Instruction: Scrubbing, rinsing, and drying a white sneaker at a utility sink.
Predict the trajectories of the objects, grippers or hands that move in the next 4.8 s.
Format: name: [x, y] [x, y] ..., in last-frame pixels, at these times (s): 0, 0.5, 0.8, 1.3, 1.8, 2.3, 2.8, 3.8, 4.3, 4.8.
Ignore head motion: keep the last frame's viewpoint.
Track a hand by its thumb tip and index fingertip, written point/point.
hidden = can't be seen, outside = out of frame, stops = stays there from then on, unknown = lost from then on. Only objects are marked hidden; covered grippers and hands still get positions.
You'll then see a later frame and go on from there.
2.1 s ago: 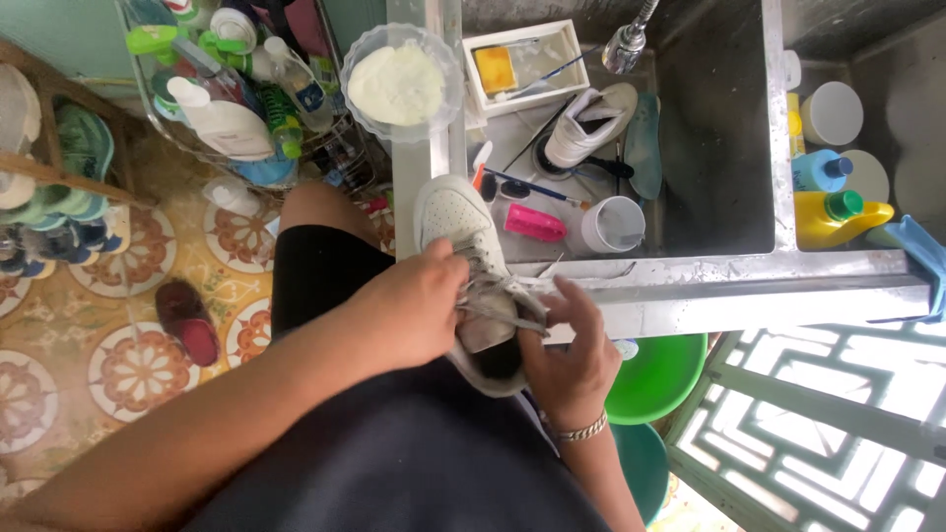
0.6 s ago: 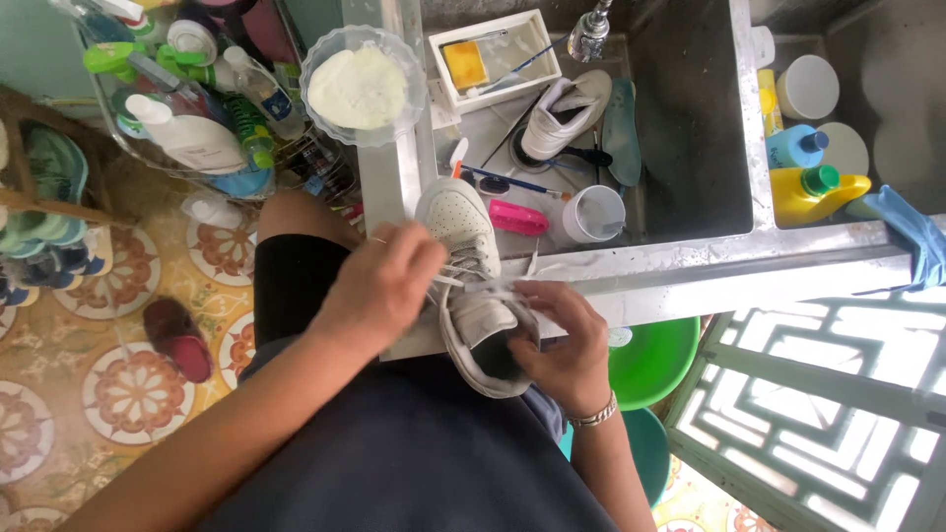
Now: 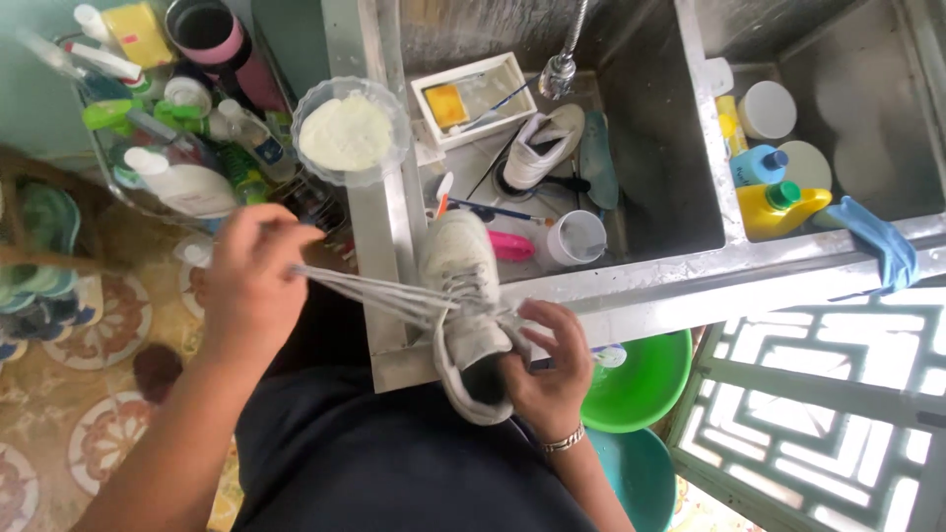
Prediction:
white sneaker: [467, 313] [470, 317] [468, 316] [446, 290] [418, 312] [429, 294] [434, 310] [418, 284] [409, 293] [432, 300]
grey-white shoelace: [392, 294] [361, 280] [430, 283] [445, 279] [450, 295] [451, 291] [492, 314] [515, 312] [499, 308] [479, 348]
left hand: [292, 241]/[311, 229] [297, 284]/[278, 271] [450, 373]/[452, 365] [431, 400]/[429, 385] [462, 375]/[422, 345] [443, 306]/[457, 309] [424, 292]/[430, 287] [384, 269]/[410, 269] [440, 335]/[454, 340] [434, 327]/[443, 303]
right hand: [515, 350]/[529, 306] [507, 354]/[505, 293] [488, 292]/[496, 281] [482, 290]/[489, 287] [458, 325]/[470, 324] [461, 315]/[469, 311] [540, 320]/[563, 321] [603, 362]/[619, 325] [465, 310]/[467, 292] [544, 391]/[536, 395]

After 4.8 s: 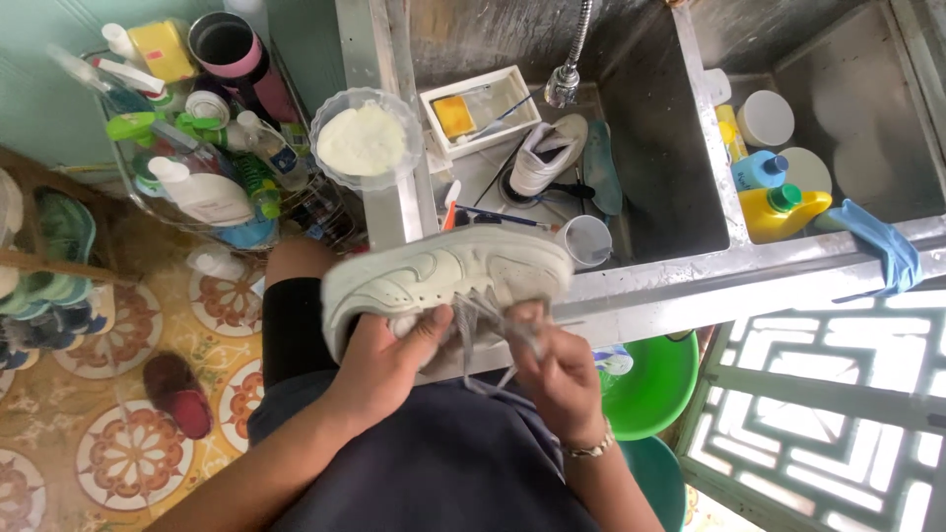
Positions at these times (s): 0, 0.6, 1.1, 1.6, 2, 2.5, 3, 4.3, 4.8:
white sneaker: [440, 287] [459, 330] [442, 332] [434, 325] [436, 323] [443, 319] [434, 319] [407, 319] [442, 311]
grey-white shoelace: [485, 332] [514, 350] [610, 365] [519, 423] [550, 420] [547, 340] [551, 317] [507, 324] [604, 362]
left hand: [443, 311]/[451, 291] [446, 317]/[463, 314] [455, 322]/[454, 303] [466, 337]/[462, 309] [466, 335]/[461, 305] [459, 318]/[455, 298] [446, 314]/[450, 301] [446, 336]/[439, 317] [473, 330]/[472, 306]
right hand: [548, 371]/[539, 378] [567, 347]/[587, 285] [904, 274]/outside [479, 329]/[487, 323] [499, 303]/[495, 326] [581, 275]/[599, 245] [636, 320]/[625, 336] [491, 310]/[499, 300] unknown

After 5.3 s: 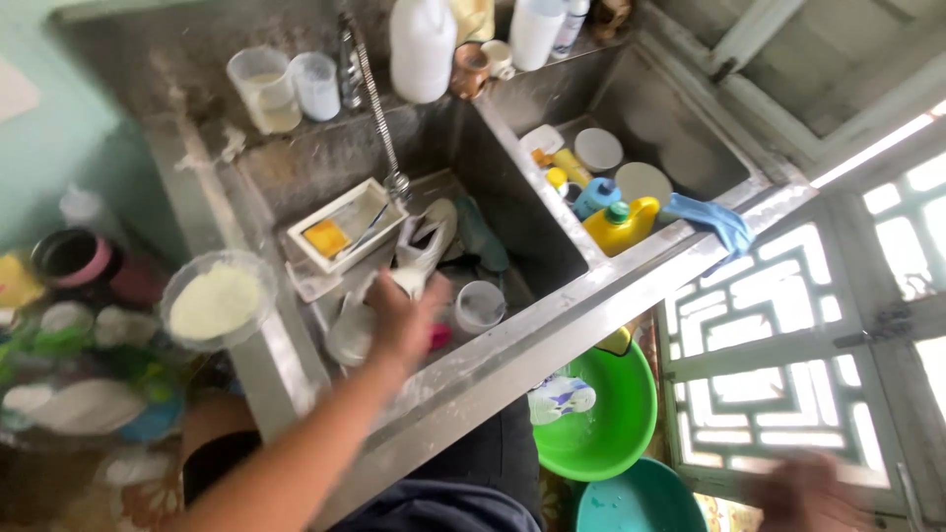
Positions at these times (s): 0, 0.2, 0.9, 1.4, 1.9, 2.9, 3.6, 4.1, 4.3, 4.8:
white sneaker: [367, 318] [394, 317] [394, 317] [394, 317] [397, 319] [368, 341] [364, 288] [374, 255] stops
grey-white shoelace: [597, 403] [636, 404] [460, 387] [483, 288] [487, 307] stops
light blue insole: hidden hidden hidden hidden hidden hidden [465, 320] [382, 322] [355, 334] [381, 306]
left hand: [451, 288]/[428, 272] [565, 456]/[565, 427] [402, 371]/[423, 380] [208, 444]/[224, 423] [163, 498]/[168, 472] [337, 389]/[346, 344] [356, 293]/[346, 290] [383, 340]/[390, 340] [365, 345]/[367, 347] [390, 314]/[385, 310]
right hand: [721, 513]/[708, 511] [674, 404]/[663, 412] [481, 419]/[470, 433] [477, 280]/[487, 280] [397, 349]/[412, 323] [383, 398]/[386, 343] [493, 341]/[489, 337] [407, 367]/[402, 340] [436, 279]/[435, 264] [366, 101]/[366, 46]

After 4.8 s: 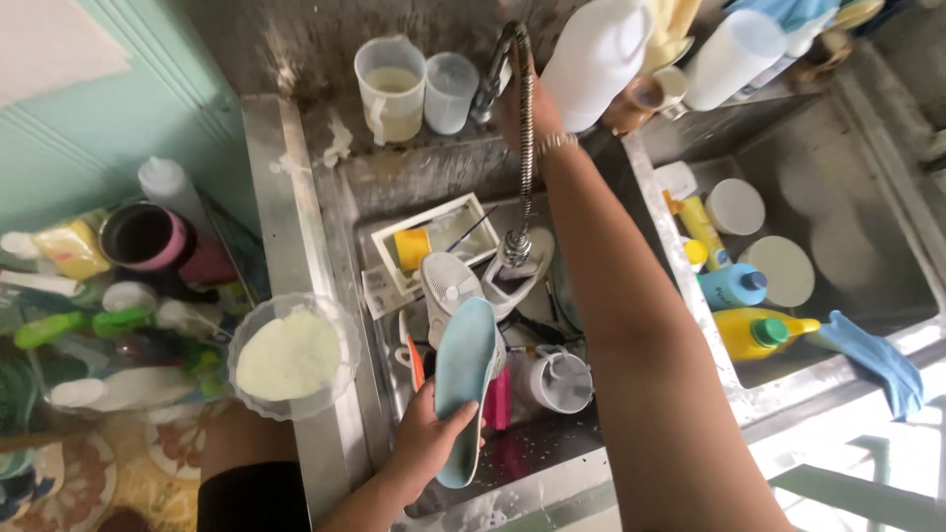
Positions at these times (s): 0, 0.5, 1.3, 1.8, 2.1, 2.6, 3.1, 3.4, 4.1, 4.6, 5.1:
white sneaker: [451, 290] [451, 290] [464, 307] [470, 328] [497, 355] [523, 338] [514, 346] [511, 331] [510, 312] stops
light blue insole: [464, 384] [482, 367] [452, 333] [415, 333] [434, 302] [498, 270] [505, 271] [496, 265] [489, 258] stops
left hand: [475, 403]/[467, 386] [480, 385]/[473, 368] [457, 356]/[436, 338] [428, 371]/[427, 337] [447, 329]/[450, 328] [521, 316]/[510, 314] [519, 310]/[507, 319] [529, 314]/[496, 315] stops
right hand: [502, 107]/[523, 37] [534, 188]/[503, 195] [474, 264]/[477, 248] [437, 317]/[477, 270] [465, 334]/[515, 298] [525, 321]/[542, 297] [520, 311]/[516, 282] [525, 310]/[517, 278] [531, 304]/[512, 279] stops

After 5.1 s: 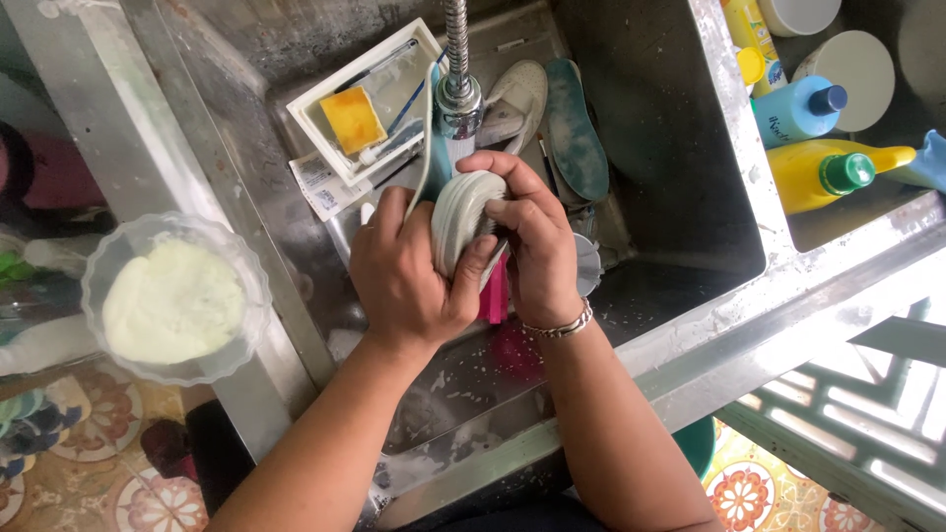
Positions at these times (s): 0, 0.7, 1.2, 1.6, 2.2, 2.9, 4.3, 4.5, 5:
white sneaker: [470, 228] [473, 229] [475, 229] [423, 209] [407, 235] [446, 290] [454, 290] [480, 248] [498, 278]
light blue insole: [435, 145] [437, 143] [443, 144] [399, 116] [377, 91] [485, 154] [463, 186] [486, 186] [544, 187]
orange and white scrub brush: hidden hidden hidden hidden hidden [507, 243] [618, 162] [601, 167] [581, 167]
left hand: [496, 236]/[446, 230] [497, 236]/[448, 229] [500, 240]/[452, 228] [446, 205]/[398, 201] [389, 217]/[370, 202] [436, 233]/[427, 231] [424, 207]/[430, 211] [445, 167]/[451, 164] [483, 214]/[499, 207]
right hand: [499, 211]/[470, 166] [493, 217]/[471, 167] [503, 213]/[474, 171] [488, 226]/[488, 225] [388, 218]/[404, 189] [530, 220]/[540, 198] [597, 150]/[606, 159] [598, 148]/[609, 164] [598, 139]/[593, 185]

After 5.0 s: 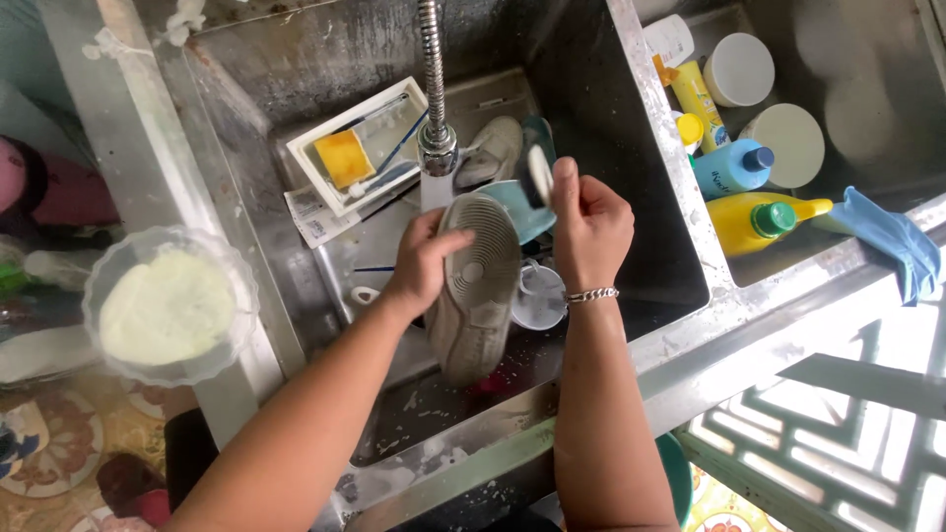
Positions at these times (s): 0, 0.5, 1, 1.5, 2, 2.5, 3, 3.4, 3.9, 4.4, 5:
white sneaker: [476, 288] [473, 273] [464, 255] [404, 225] [406, 222] [402, 217] [462, 169] [487, 230] [446, 301] [463, 313] [465, 313]
light blue insole: [517, 207] [493, 166] [477, 151] [410, 99] [406, 93] [397, 89] [327, 99] [391, 204] [382, 287] [405, 297] [411, 301]
orange and white scrub brush: [544, 180] [501, 213] [501, 204] [579, 174] [548, 179] [525, 176] [592, 185] [568, 295] [519, 420] [487, 456] [477, 444]
left hand: [463, 230]/[477, 225] [439, 216]/[456, 224] [388, 192]/[413, 243] [266, 164]/[323, 135] [263, 161]/[330, 130] [257, 157]/[322, 125] [277, 181]/[334, 143] [434, 310]/[441, 287] [436, 354]/[435, 327] [458, 371]/[459, 341] [455, 375]/[461, 340]
right hand: [561, 164]/[558, 204] [519, 187]/[537, 224] [507, 182]/[523, 214] [594, 159]/[584, 203] [573, 167]/[560, 221] [527, 191]/[516, 210] [531, 271]/[511, 226] [505, 325]/[494, 299] [516, 425]/[532, 391] [485, 465]/[494, 440] [481, 451]/[489, 427]

